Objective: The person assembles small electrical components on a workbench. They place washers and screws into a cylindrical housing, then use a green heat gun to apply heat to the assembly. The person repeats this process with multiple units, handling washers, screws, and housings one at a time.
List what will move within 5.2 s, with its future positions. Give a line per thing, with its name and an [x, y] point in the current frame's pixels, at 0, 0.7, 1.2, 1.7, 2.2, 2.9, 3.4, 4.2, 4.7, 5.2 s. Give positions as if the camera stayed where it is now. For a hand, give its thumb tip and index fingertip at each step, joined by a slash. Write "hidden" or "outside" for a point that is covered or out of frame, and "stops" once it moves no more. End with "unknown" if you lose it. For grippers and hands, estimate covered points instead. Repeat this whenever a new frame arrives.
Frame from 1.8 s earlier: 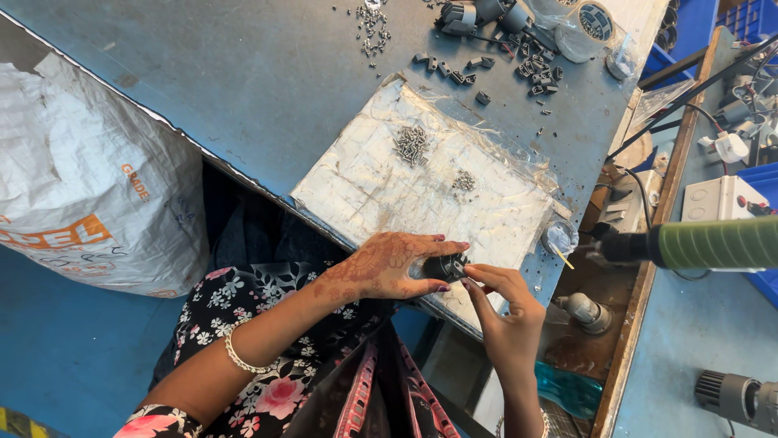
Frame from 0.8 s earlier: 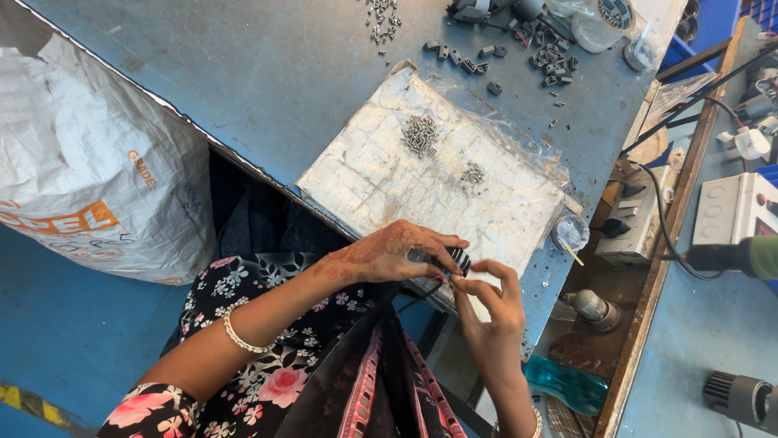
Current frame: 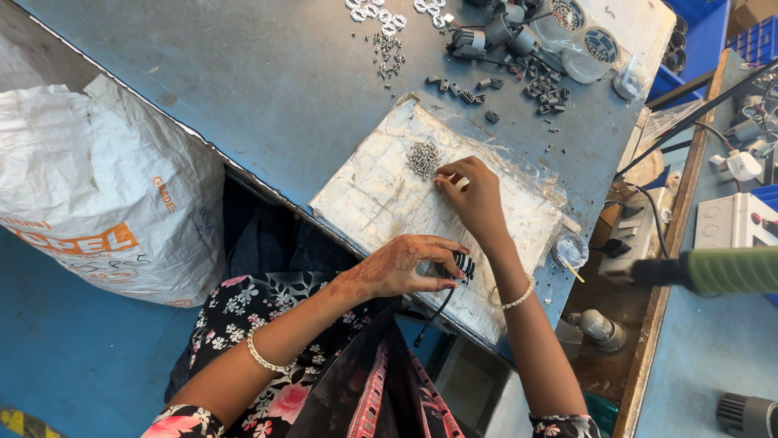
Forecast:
left hand: [449, 291]/[453, 278] [452, 286]/[458, 272] [453, 284]/[457, 270] [454, 283]/[457, 270] [452, 283]/[456, 269] [450, 284]/[455, 270] [452, 285]/[454, 269] [452, 282]/[455, 269] [456, 280]/[460, 266] [459, 283]/[467, 269]
right hand: [440, 181]/[440, 172] [481, 280]/[484, 268] [469, 288]/[469, 275] [441, 184]/[441, 175] [432, 183]/[429, 174] [477, 266]/[479, 254] [467, 276]/[465, 265] [467, 286]/[458, 269] unknown

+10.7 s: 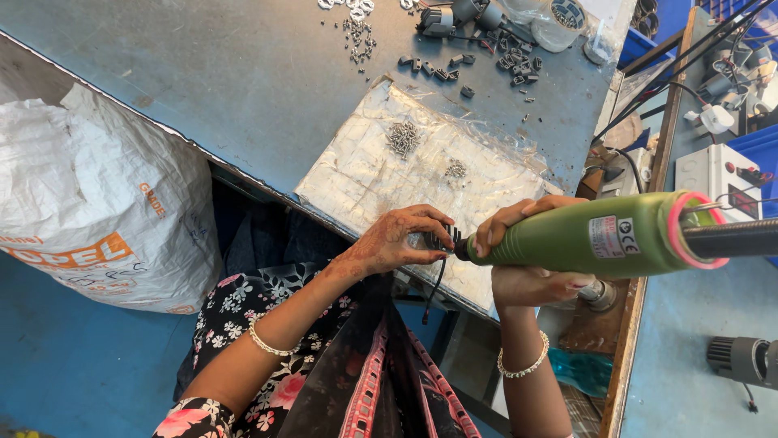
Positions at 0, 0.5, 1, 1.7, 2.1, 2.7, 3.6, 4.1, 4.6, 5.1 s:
green electric screwdriver: [583, 235] [596, 224] [595, 215] [600, 209] [602, 204] [600, 196] [596, 228] [603, 205] [620, 210] [608, 210]
left hand: [441, 262]/[448, 249] [444, 259]/[450, 244] [445, 256]/[449, 240] [446, 255]/[451, 239] [446, 254]/[451, 238] [447, 255]/[449, 238] [446, 260]/[461, 223] stops
right hand: [587, 293]/[528, 213] [599, 278]/[539, 204] [603, 266]/[539, 198] [608, 260]/[545, 191] [615, 257]/[549, 188] [613, 253]/[547, 184] [508, 208]/[539, 199] [517, 198]/[545, 186] [548, 200]/[567, 193] [535, 191]/[557, 195]

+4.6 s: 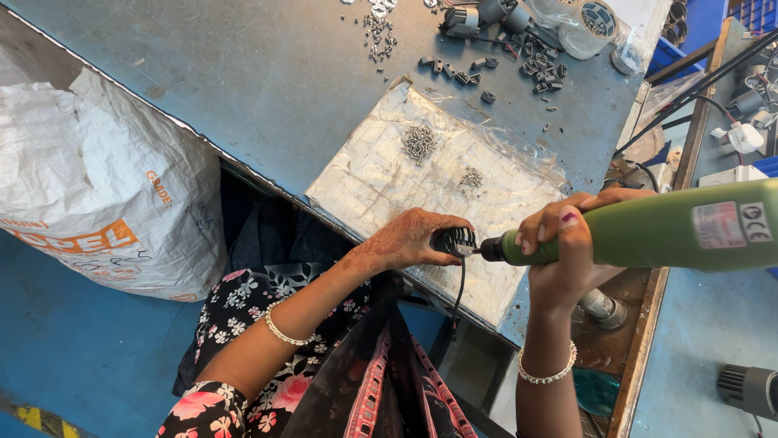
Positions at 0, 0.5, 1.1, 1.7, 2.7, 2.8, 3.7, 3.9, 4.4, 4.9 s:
green electric screwdriver: [650, 230] [636, 225] [637, 223] [647, 230] [638, 230] [635, 233] [682, 233] [657, 219] [634, 211] [618, 211]
right hand: [571, 215]/[593, 208] [558, 204]/[581, 209] [554, 206]/[582, 205] [584, 209]/[604, 201] [571, 218]/[593, 218] [571, 220]/[593, 222] [578, 208]/[606, 199] [562, 200]/[592, 188] [547, 199]/[572, 189] [527, 197]/[552, 191]

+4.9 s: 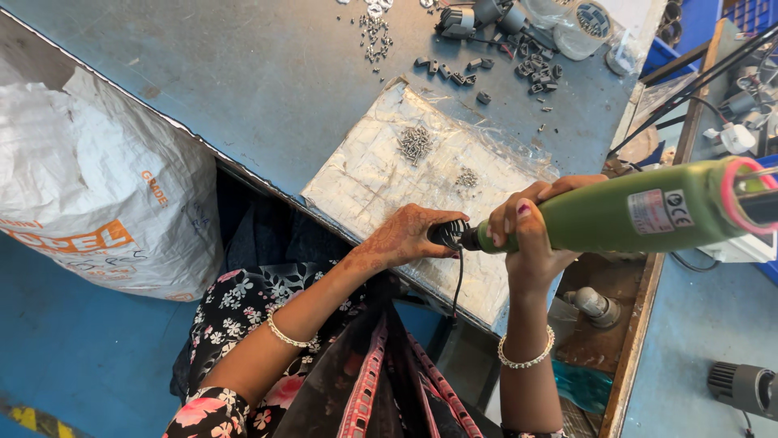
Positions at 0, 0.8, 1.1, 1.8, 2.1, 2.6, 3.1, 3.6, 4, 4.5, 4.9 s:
dark finned cylindrical housing with cable: [447, 234] [449, 233] [408, 193] [286, 51] outside stops
dark finned cylindrical housing with cable: [457, 22] [457, 22] [457, 22] [457, 22] [480, 42] [467, 150] [450, 298] [479, 295] [498, 314] [507, 322] [501, 328]
green electric screwdriver: [614, 214] outside outside stops
left hand: [457, 260]/[467, 220] [452, 234]/[458, 215] [402, 174]/[418, 166] outside [466, 66]/[455, 31] [520, 45]/outside [478, 309]/[471, 270] [481, 314]/[486, 271] [494, 332]/[492, 284] [500, 338]/[491, 286] [495, 345]/[484, 288]
right hand: [525, 201]/[550, 194] outside [574, 273]/[639, 273] [467, 253]/[492, 234] [472, 254]/[493, 238] [482, 254]/[492, 243] [463, 285]/[469, 266] [475, 305]/[473, 292] [494, 319]/[499, 300] [514, 319]/[525, 302] [505, 312]/[497, 298]

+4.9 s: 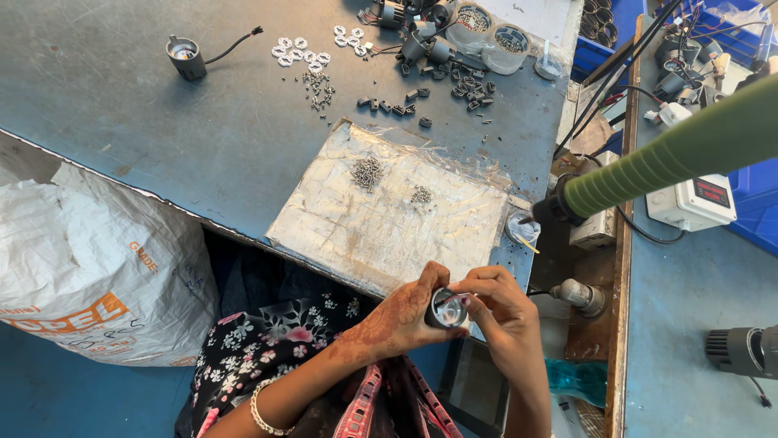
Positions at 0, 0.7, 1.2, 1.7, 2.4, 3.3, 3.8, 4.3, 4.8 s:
dark finned cylindrical housing with cable: [446, 309] [448, 275] [458, 283] [463, 288] [446, 275] [431, 283] [426, 285] [428, 284] [421, 286]
left hand: [464, 334]/[446, 282] [444, 294]/[445, 255] [423, 289]/[421, 253] [417, 270]/[417, 261] [433, 264]/[438, 251] [432, 270]/[432, 263] [425, 270]/[425, 266] [434, 272]/[434, 262] [419, 271]/[422, 266]
right hand: [466, 300]/[457, 288] [456, 274]/[454, 261] [460, 277]/[462, 265] [460, 278]/[462, 268] [448, 270]/[449, 256] [438, 275]/[448, 256] [438, 278]/[446, 262] [444, 274]/[442, 267] [441, 279]/[439, 263]

